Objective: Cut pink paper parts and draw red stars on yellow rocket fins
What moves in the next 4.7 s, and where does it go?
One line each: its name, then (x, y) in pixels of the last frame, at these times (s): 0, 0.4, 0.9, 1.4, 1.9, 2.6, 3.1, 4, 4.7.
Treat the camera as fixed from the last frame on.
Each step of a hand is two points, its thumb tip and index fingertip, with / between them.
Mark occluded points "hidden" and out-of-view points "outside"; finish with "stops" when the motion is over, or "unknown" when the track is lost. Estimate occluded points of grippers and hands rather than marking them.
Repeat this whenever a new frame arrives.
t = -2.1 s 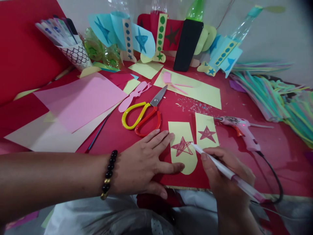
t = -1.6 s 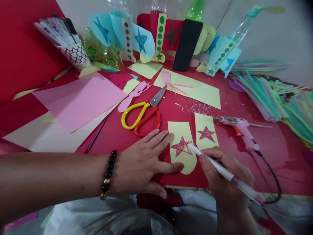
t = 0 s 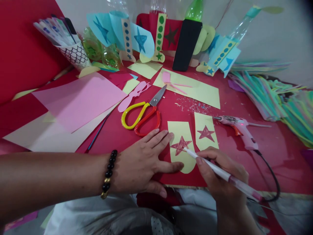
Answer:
white pen with red ink: (223, 174) (225, 172) (233, 177) (231, 176) (225, 172) (231, 175) (224, 174) (239, 177) (234, 175)
right hand: (200, 157)/(200, 157) (203, 156)/(204, 161) (207, 157)/(208, 163) (206, 158)/(207, 163) (204, 159)/(205, 162) (204, 159)/(206, 163) (201, 162)/(202, 164) (212, 158)/(211, 164) (208, 158)/(208, 166)

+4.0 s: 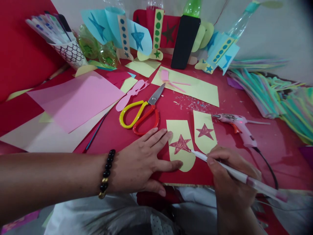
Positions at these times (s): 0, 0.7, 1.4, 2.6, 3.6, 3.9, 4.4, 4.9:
white pen with red ink: (238, 175) (232, 173) (226, 168) (235, 170) (234, 173) (238, 176) (236, 175) (233, 175)
right hand: (211, 156)/(210, 163) (207, 156)/(207, 164) (204, 153)/(204, 159) (211, 152)/(210, 158) (207, 157)/(209, 164) (211, 158)/(211, 167) (207, 160)/(209, 166) (205, 161)/(206, 163)

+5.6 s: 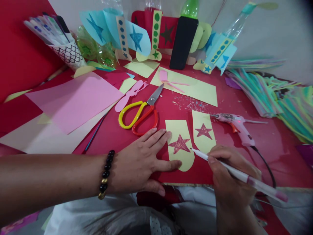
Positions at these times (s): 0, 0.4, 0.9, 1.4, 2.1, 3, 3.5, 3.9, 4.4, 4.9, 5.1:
white pen with red ink: (238, 174) (228, 167) (232, 170) (243, 172) (236, 171) (218, 162) (218, 155) (195, 141) (109, 102) (120, 116) (117, 119)
left hand: (166, 196)/(182, 163) (166, 195)/(182, 163) (167, 195)/(182, 163) (169, 195)/(184, 159) (169, 180)/(180, 152) (176, 196)/(168, 186) (202, 175)/(194, 171) (187, 158)/(182, 155) (103, 121)/(101, 117) (115, 126)/(111, 121) (118, 127)/(113, 121)
right hand: (210, 156)/(210, 161) (205, 152)/(205, 153) (207, 154)/(206, 156) (219, 154)/(223, 149) (222, 162)/(223, 152) (215, 168)/(220, 148) (207, 166)/(213, 146) (210, 168)/(215, 152) (206, 167)/(204, 167) stops

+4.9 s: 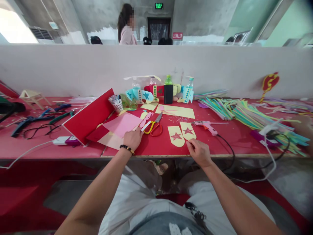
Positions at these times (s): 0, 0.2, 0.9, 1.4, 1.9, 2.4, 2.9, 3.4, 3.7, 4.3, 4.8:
white pen with red ink: (144, 128) (143, 130) (142, 130) (168, 152) (185, 171) (188, 171) (185, 168) (192, 164) (192, 170) (174, 141) (152, 119)
pink paper sheet: (122, 124) (122, 124) (122, 124) (122, 124) (122, 124) (122, 124) (122, 124) (122, 124) (125, 124) (116, 134) (109, 141)
left hand: (142, 132)/(139, 132) (144, 133)/(140, 132) (143, 133)/(139, 133) (162, 157)/(160, 164) (176, 178)/(171, 192) (178, 178)/(173, 190) (181, 180)/(177, 191) (124, 136)/(123, 134) (122, 135)/(122, 138) (101, 144)/(100, 146) (89, 156)/(89, 158)
right hand: (188, 143)/(189, 146) (188, 143)/(189, 145) (188, 143)/(188, 146) (180, 154)/(175, 151) (184, 165)/(183, 172) (183, 167)/(182, 174) (181, 164)/(181, 172) (187, 164)/(186, 172) (179, 168)/(180, 175) (170, 144)/(168, 143) (156, 119)/(153, 120)

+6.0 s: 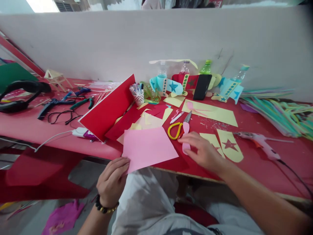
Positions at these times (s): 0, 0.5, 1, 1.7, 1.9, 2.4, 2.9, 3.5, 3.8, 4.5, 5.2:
pink paper sheet: (148, 148) (160, 159) (159, 171) (183, 180) (180, 164) (180, 160) (179, 159) (188, 175) (181, 178) (190, 198) (183, 160)
pink paper propeller cutout: (186, 138) (186, 138) (186, 138) (186, 138) (186, 138) (186, 138) (186, 138) (186, 138) (186, 138) (180, 139) (182, 127)
left hand: (127, 167)/(130, 168) (140, 177)/(145, 179) (133, 186)/(139, 188) (145, 184)/(151, 188) (152, 171)/(157, 172) (157, 169)/(156, 169) (157, 166)/(155, 166) (161, 174)/(164, 172) (146, 182)/(153, 185) (152, 199)/(161, 203) (158, 171)/(164, 172)
right hand: (185, 148)/(178, 142) (197, 164)/(190, 153) (183, 177)/(177, 174) (214, 193)/(206, 193) (202, 181)/(197, 178) (198, 173)/(198, 176) (197, 169)/(201, 175) (204, 188)/(197, 187) (202, 182)/(193, 181) (177, 143)/(182, 140) (195, 169)/(196, 157)

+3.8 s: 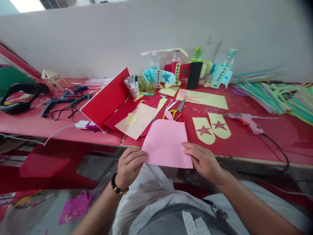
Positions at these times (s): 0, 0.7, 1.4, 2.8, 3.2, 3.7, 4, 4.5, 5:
pink paper sheet: (167, 143) (174, 156) (171, 135) (171, 129) stops
pink paper propeller cutout: (169, 116) (172, 121) (174, 111) stops
left hand: (143, 158)/(149, 159) (149, 170)/(156, 171) (154, 150)/(159, 149) (157, 141)/(155, 145) (157, 141)/(156, 144) (174, 156)/(182, 144) (172, 157)/(182, 144) (172, 156)/(179, 144) (152, 158)/(160, 145)
right hand: (191, 154)/(184, 154) (171, 126)/(175, 124) (186, 144)/(186, 134) (185, 138)/(191, 143) (184, 139)/(190, 142) (184, 137)/(191, 142) (184, 138)/(191, 141) (178, 161)/(176, 144) (185, 157)/(184, 142)

